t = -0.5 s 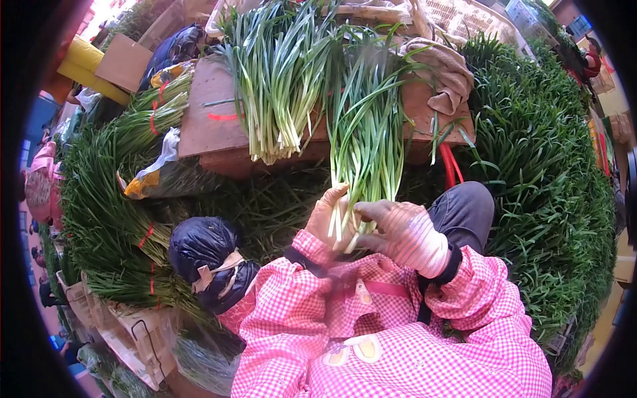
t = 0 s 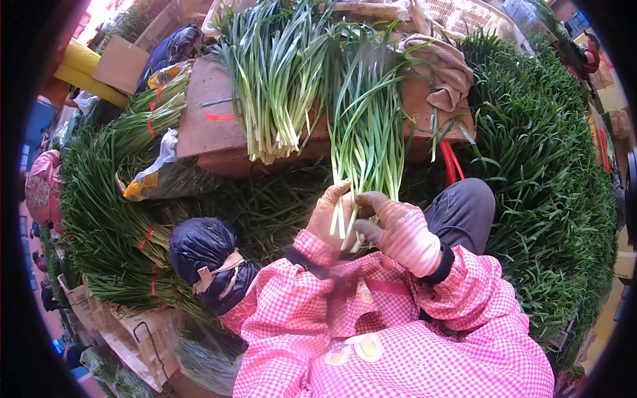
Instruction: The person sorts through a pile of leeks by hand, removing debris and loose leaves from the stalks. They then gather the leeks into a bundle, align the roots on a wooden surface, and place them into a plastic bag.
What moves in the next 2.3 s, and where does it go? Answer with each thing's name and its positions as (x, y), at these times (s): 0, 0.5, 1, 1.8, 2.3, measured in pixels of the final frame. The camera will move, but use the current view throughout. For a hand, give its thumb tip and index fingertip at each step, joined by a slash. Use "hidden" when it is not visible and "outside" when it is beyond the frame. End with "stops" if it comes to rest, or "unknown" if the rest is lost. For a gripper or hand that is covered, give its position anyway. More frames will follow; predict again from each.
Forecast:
left hand: (342, 183)/(369, 194) (344, 186)/(375, 186) (378, 205)/(386, 199) (358, 198)/(382, 199) (370, 197)/(390, 198)
right hand: (357, 229)/(358, 204) (380, 175)/(385, 156) (374, 174)/(375, 162) (371, 154)/(375, 150) (398, 181)/(395, 178)

